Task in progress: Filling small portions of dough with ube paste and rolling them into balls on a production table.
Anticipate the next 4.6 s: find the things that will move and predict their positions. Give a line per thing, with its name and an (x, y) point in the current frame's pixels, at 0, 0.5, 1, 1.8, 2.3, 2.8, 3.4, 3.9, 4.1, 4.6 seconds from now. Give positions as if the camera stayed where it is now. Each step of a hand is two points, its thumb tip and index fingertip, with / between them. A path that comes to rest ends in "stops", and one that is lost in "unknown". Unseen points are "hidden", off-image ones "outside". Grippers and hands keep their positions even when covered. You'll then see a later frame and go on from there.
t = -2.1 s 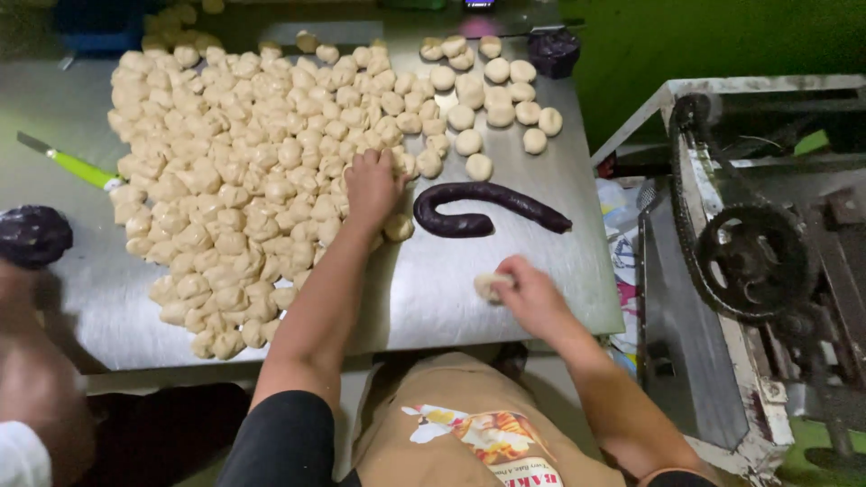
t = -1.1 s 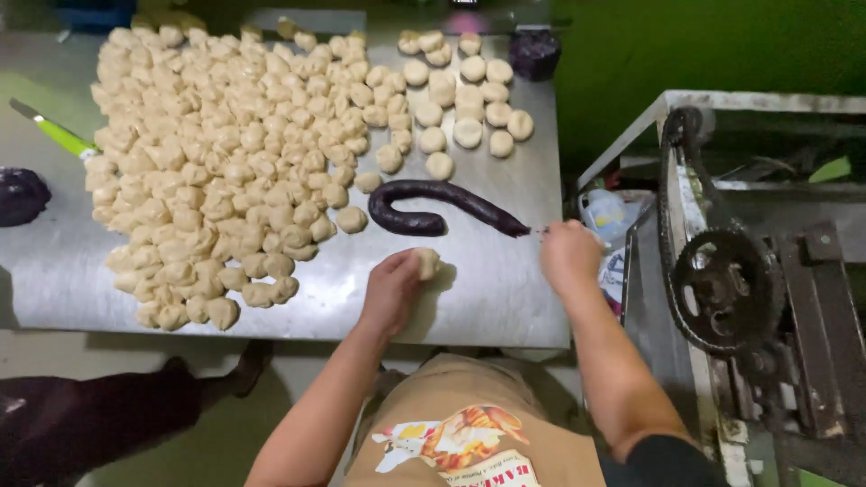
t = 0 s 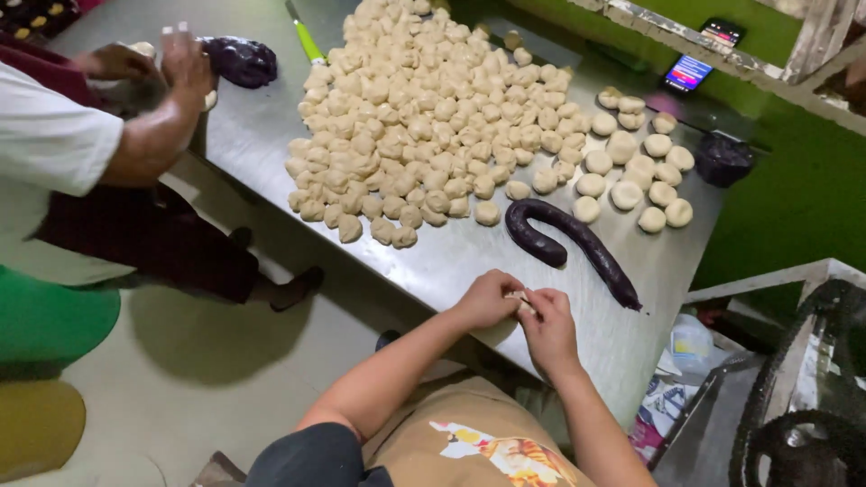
dough portion: (521, 300) (518, 309) (509, 300) (619, 212) stops
dough portion: (487, 212) (487, 212) (489, 205) (527, 284) (538, 277) (521, 288) (511, 300) (509, 290) (508, 290) (530, 293)
dough portion: (517, 191) (517, 191) (517, 191) (517, 191) (517, 191) (517, 191) (517, 191) (517, 191) (517, 191) (481, 223)
pinch of ube paste: hidden hidden hidden hidden (612, 292) (517, 294) hidden hidden hidden hidden
left hand: (522, 306)/(521, 298) (508, 301)/(504, 296) (494, 241)/(498, 223) (517, 292)/(521, 287) (534, 275)/(540, 270) (514, 287)/(524, 279) (506, 303)/(507, 299) (504, 294)/(503, 295) (499, 212)/(508, 205) (478, 230)/(479, 219)
right hand: (519, 312)/(525, 295) (525, 317)/(531, 304) (516, 303)/(526, 296) (611, 298)/(630, 284) (608, 293)/(613, 282) (523, 307)/(530, 281) (515, 300)/(513, 295) (509, 303)/(514, 300) (516, 291)/(523, 279) (538, 279)/(549, 268)

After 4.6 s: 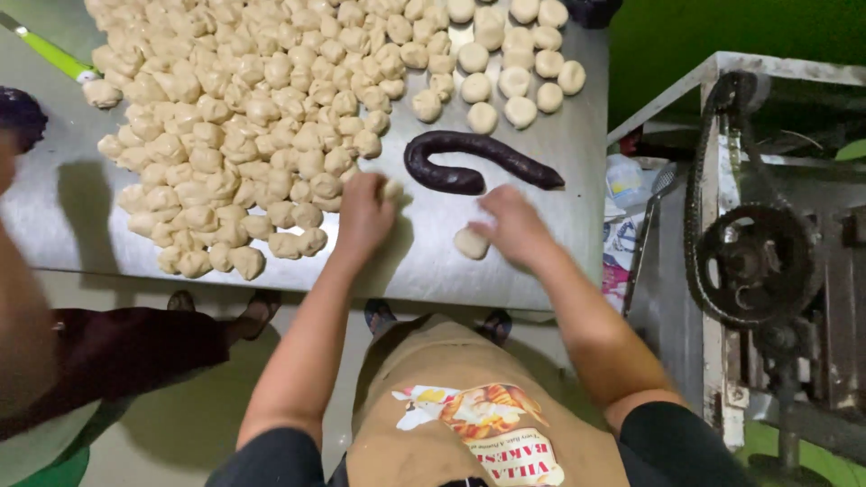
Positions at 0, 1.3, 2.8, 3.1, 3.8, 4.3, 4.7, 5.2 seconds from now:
dough portion: (471, 242) (542, 125) stops
dough portion: (390, 191) (466, 223) (457, 247) (456, 252) (502, 129) stops
dough portion: hidden hidden hidden hidden hidden (424, 170) (439, 201) (448, 240)
pinch of ube paste: hidden hidden hidden hidden (589, 172) (466, 195) (438, 204) (452, 238)
left hand: (390, 200)/(386, 188) (459, 222)/(464, 208) (446, 256)/(446, 251) (442, 241)/(441, 225) (500, 139)/(496, 135) (413, 152)/(416, 148) (426, 203)/(429, 184) (439, 238)/(440, 229)
right hand: (472, 224)/(478, 207) (472, 232)/(474, 198) (469, 256)/(473, 246) (469, 255)/(473, 244) (582, 177)/(585, 170) (459, 200)/(464, 158) (443, 210)/(435, 185) (456, 252)/(445, 221)

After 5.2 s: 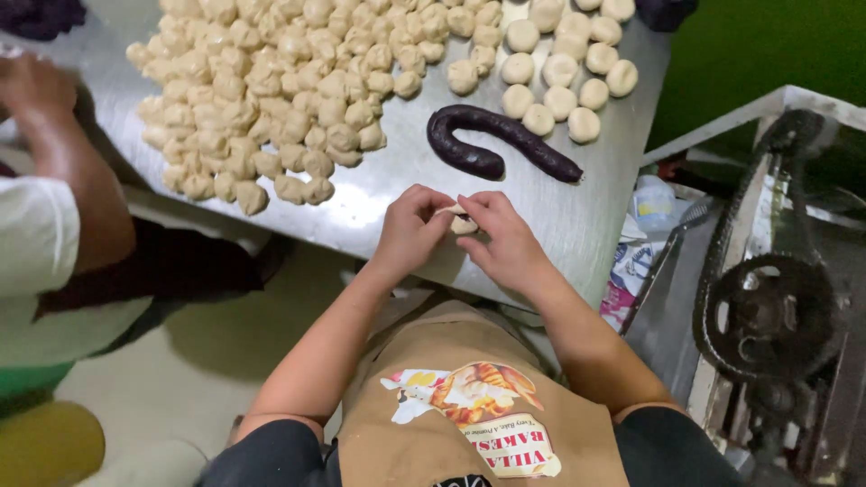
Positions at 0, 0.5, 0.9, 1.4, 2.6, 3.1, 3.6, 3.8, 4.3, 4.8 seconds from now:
dough portion: (459, 219) (460, 224) (456, 226) (651, 155) (617, 116) stops
dough portion: hidden hidden hidden hidden (449, 197) (463, 219) (453, 220) (451, 221) (430, 101) (430, 80)
left hand: (450, 215)/(453, 206) (438, 233)/(444, 222) (441, 205)/(443, 197) (423, 118)/(422, 115) (440, 190)/(448, 174) (453, 222)/(454, 213) (439, 228)/(441, 222) (442, 231)/(446, 223) (428, 129)/(434, 116) (400, 105)/(395, 100)
right hand: (463, 233)/(459, 199) (471, 242)/(474, 228) (461, 226)/(472, 208) (634, 170)/(655, 157) (458, 213)/(452, 180) (460, 224)/(458, 203) (467, 226)/(468, 219) (454, 233)/(455, 229) (557, 167)/(564, 151) (595, 162)/(599, 149)

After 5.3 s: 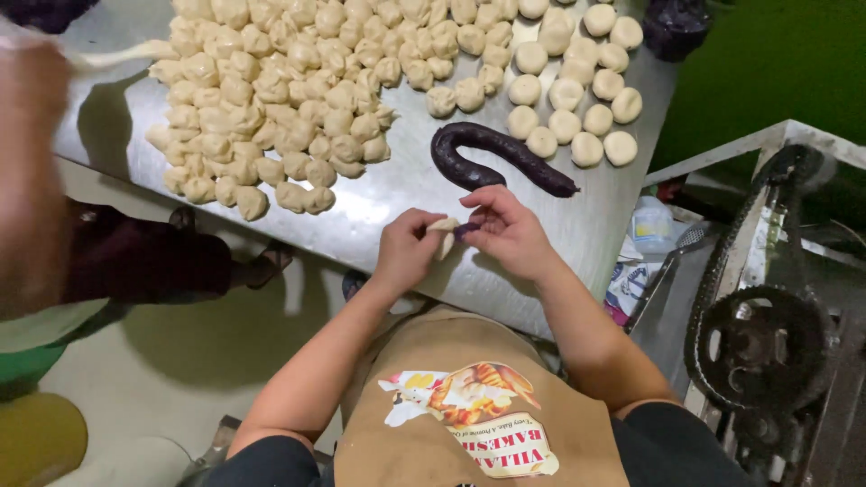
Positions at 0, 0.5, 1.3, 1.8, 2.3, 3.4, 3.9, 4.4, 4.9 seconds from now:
dough portion: (444, 233) (425, 214) (453, 232) (456, 237) (487, 106) stops
dough portion: hidden hidden hidden hidden hidden (479, 93) (428, 233) (447, 288) (479, 263)
pinch of ube paste: hidden hidden hidden hidden (585, 194) (575, 269) (455, 261) (449, 285) hidden
left hand: (444, 230)/(447, 224) (416, 209)/(419, 200) (434, 241)/(433, 219) (454, 231)/(449, 215) (482, 114)/(488, 83) (467, 111)/(474, 105) (423, 241)/(429, 231) (433, 299)/(449, 271) (470, 274)/(476, 249)
right hand: (466, 238)/(466, 200) (431, 235)/(432, 203) (463, 253)/(473, 237) (551, 195)/(564, 178) (584, 196)/(592, 194) (575, 269)/(576, 258) (460, 268)/(467, 234) (446, 288)/(452, 278) (483, 260)/(484, 250)

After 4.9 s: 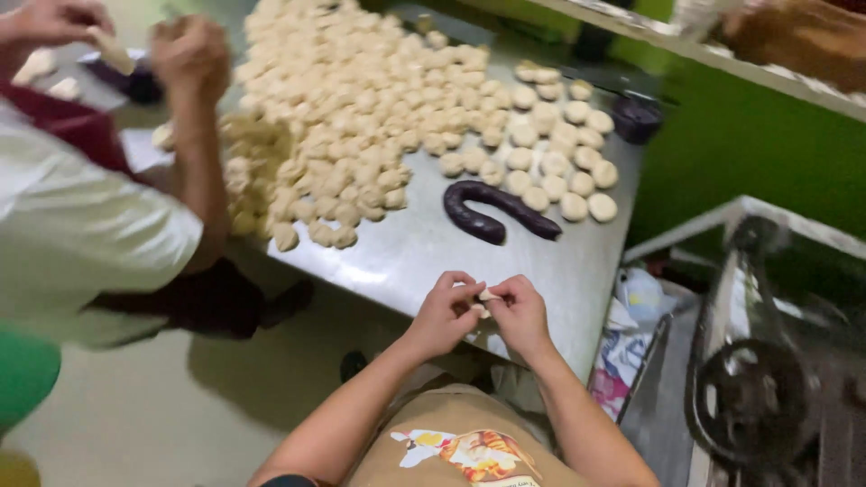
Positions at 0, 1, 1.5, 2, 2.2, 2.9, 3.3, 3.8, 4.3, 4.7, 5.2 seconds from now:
dough portion: (483, 302) (448, 280) (461, 287) (493, 156) (501, 148) stops
dough portion: hidden hidden hidden hidden (438, 147) (485, 231) (477, 277) (449, 279) (452, 284) (453, 278) (450, 219)
pinch of ube paste: hidden hidden hidden (578, 240) (570, 259) (488, 237) (469, 275) hidden hidden hidden hidden
left hand: (475, 308)/(481, 286) (440, 286)/(435, 289) (459, 288)/(457, 276) (482, 167)/(484, 147) (445, 158)/(438, 147) (482, 238)/(489, 215) (465, 282)/(475, 258) (440, 288)/(448, 286) (447, 286)/(448, 284) (446, 274)/(442, 266) (449, 228)/(453, 210)
right hand: (486, 300)/(487, 292) (448, 291)/(447, 287) (539, 234)/(549, 215) (573, 245)/(576, 234) (569, 262)/(581, 250) (489, 245)/(485, 227) (477, 275)/(479, 263) (451, 286)/(451, 283) (455, 290)/(456, 286) (491, 287)/(501, 266) (549, 226)/(554, 222)

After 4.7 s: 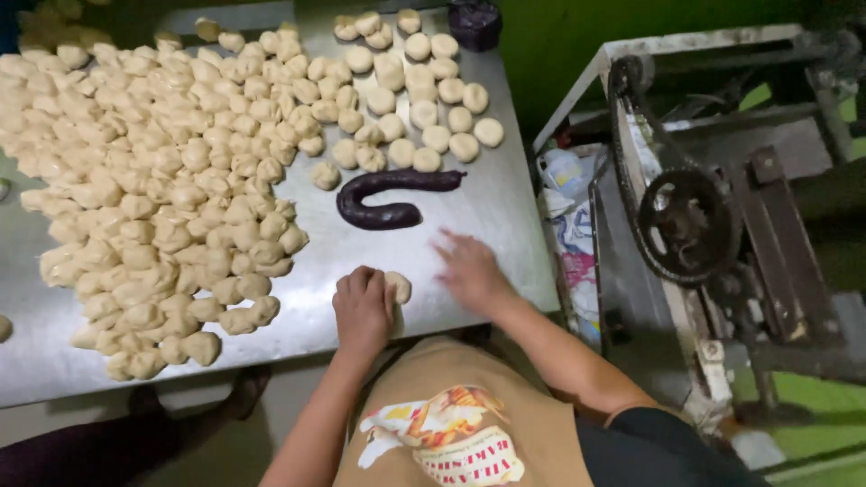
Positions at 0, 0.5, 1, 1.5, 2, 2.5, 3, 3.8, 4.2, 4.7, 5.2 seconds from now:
dough portion: (396, 287) (359, 241) (341, 137) stops
dough portion: hidden hidden (310, 125) (382, 279) (393, 308) (361, 284) (395, 276) (399, 273) (326, 159) (333, 164) (340, 171)
dough portion: hidden hidden hidden hidden hidden hidden hidden hidden hidden (347, 168) (389, 266)
pinch of ube paste: hidden hidden (548, 234) (469, 250) (404, 317) (364, 282) hidden hidden hidden hidden hidden
pinch of ube paste: hidden hidden hidden hidden hidden hidden hidden hidden hidden (425, 197) (387, 264)
left hand: (388, 288)/(380, 281) (362, 249)/(356, 230) (323, 134)/(315, 129) (382, 278)/(378, 281) (386, 306)/(395, 304) (353, 283)/(365, 269) (391, 287)/(391, 284) (403, 278)/(388, 270) (331, 164)/(321, 141) (343, 170)/(341, 165) (385, 266)/(377, 254)
right hand: (436, 275)/(433, 250) (454, 181)/(457, 175) (545, 236)/(555, 226) (468, 257)/(459, 243) (406, 309)/(387, 294) (371, 301)/(352, 270) (400, 283)/(401, 278) (444, 193)/(445, 170) (455, 180)/(458, 170) (426, 207)/(425, 163) (408, 268)/(381, 248)

